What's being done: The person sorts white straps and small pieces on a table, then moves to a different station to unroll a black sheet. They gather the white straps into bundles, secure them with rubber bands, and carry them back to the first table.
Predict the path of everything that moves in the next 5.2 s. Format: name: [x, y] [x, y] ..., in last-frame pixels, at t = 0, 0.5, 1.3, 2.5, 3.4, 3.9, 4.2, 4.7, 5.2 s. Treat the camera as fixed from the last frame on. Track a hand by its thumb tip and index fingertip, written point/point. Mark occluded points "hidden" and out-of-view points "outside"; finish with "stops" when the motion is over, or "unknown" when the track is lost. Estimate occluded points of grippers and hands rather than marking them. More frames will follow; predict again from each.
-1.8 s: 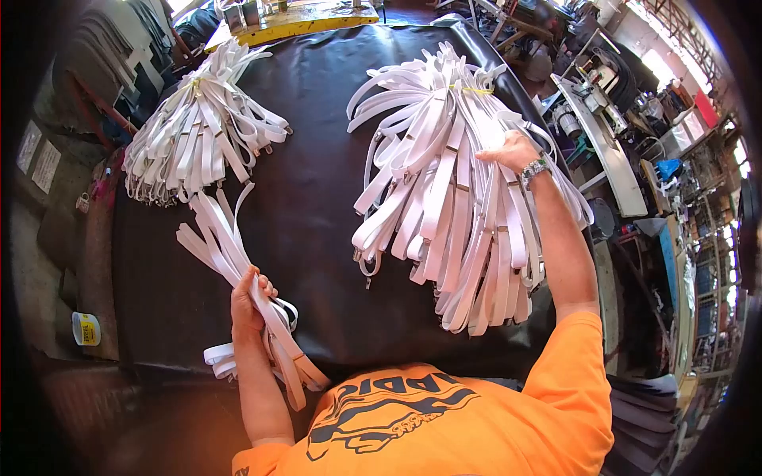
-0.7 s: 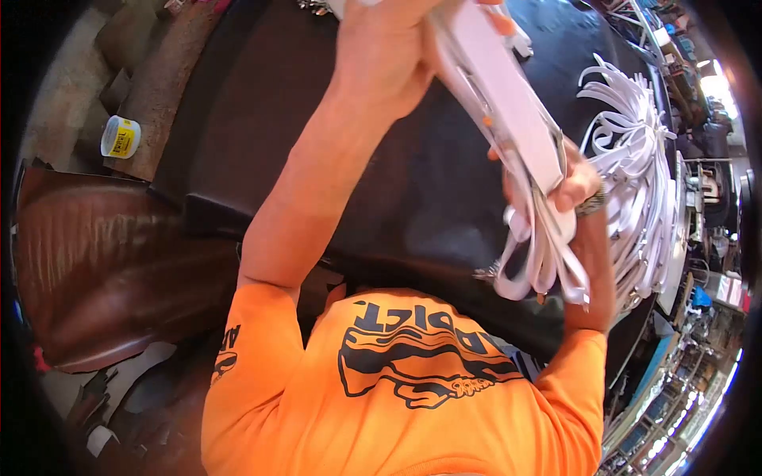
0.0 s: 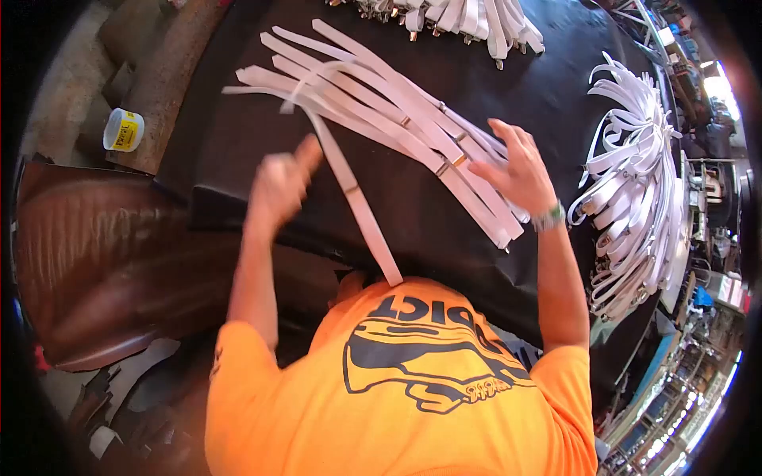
handful of white straps with buckles: [399, 119] [418, 133] [417, 165] [423, 187] [393, 168] [387, 160] [389, 166] [398, 153] [386, 129]
left hand: [322, 151]/[304, 183] [383, 235]/[377, 236] [417, 208]/[427, 216] [442, 222]/[442, 215] [422, 206]/[429, 192] [422, 191]/[431, 184] [424, 202]/[422, 189] [430, 191]/[431, 179] [426, 164]/[421, 153]
right hand: [475, 163]/[496, 125] [485, 230]/[494, 221] [494, 235]/[506, 220] [456, 285]/[465, 264] [489, 162]/[505, 146] [481, 189]/[492, 164] [463, 204]/[467, 193] [450, 220]/[457, 203] [461, 168]/[462, 153]

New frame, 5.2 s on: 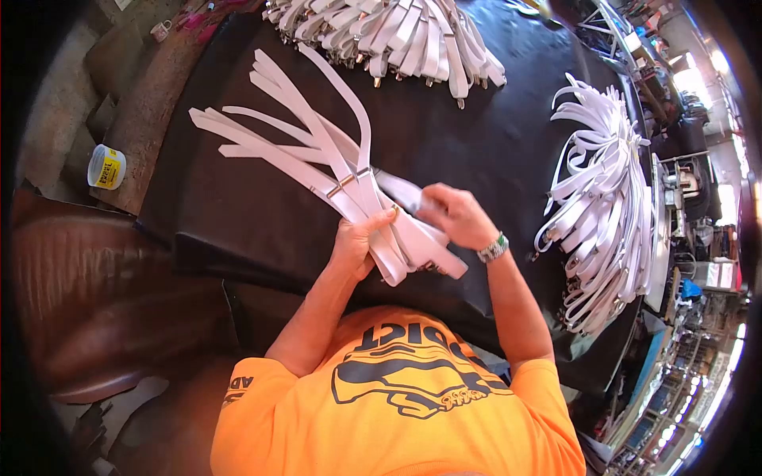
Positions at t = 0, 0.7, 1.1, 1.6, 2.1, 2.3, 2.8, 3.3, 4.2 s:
handful of white straps with buckles: [351, 181] [328, 152] [329, 151] [325, 153] [311, 156] [331, 159] [391, 200] [541, 322] outside
single white strap with clip: hidden [460, 50] outside [418, 61] [333, 148] [356, 160] hidden hidden hidden
left hand: [389, 213]/[385, 202] [380, 179]/[372, 172] [375, 183]/[371, 172] [374, 182]/[371, 173] [360, 170]/[365, 166] [385, 182]/[384, 175] [431, 259]/[425, 237] [486, 395]/[512, 349] [581, 452]/[579, 448]
right hand: [424, 213]/[424, 198] [453, 82]/[468, 81] [598, 5]/[590, 13] [575, 0]/[578, 1] [372, 189]/[378, 170] [405, 208]/[412, 182] [394, 208]/[382, 221] [588, 337]/[550, 275] outside

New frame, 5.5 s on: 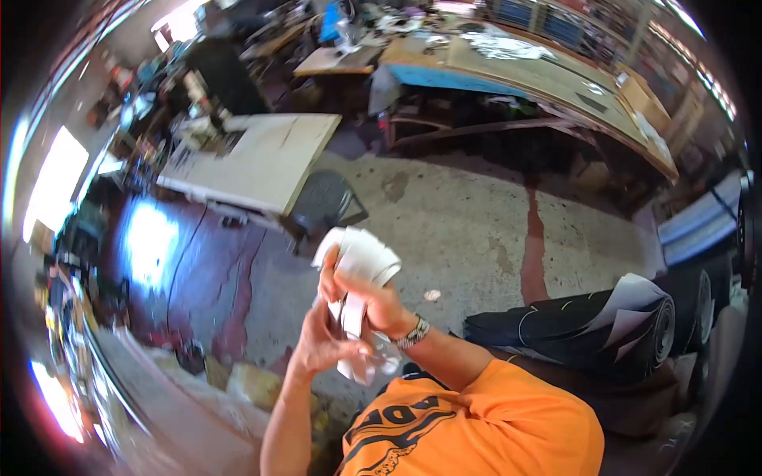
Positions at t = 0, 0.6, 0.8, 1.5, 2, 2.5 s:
handful of white straps with buckles: [357, 292] [533, 129] [560, 125] [601, 96] [605, 83] [602, 80]
left hand: [368, 353]/[351, 291] [531, 154]/[531, 142] [553, 136]/[560, 135] [576, 85]/[581, 90] [580, 69]/[581, 70] [585, 69]/[584, 67]
right hand: [340, 274]/[329, 262] [541, 109]/[540, 106] [578, 112]/[576, 110] [627, 108]/[626, 106] [633, 99]/[632, 100] [624, 91]/[621, 92]

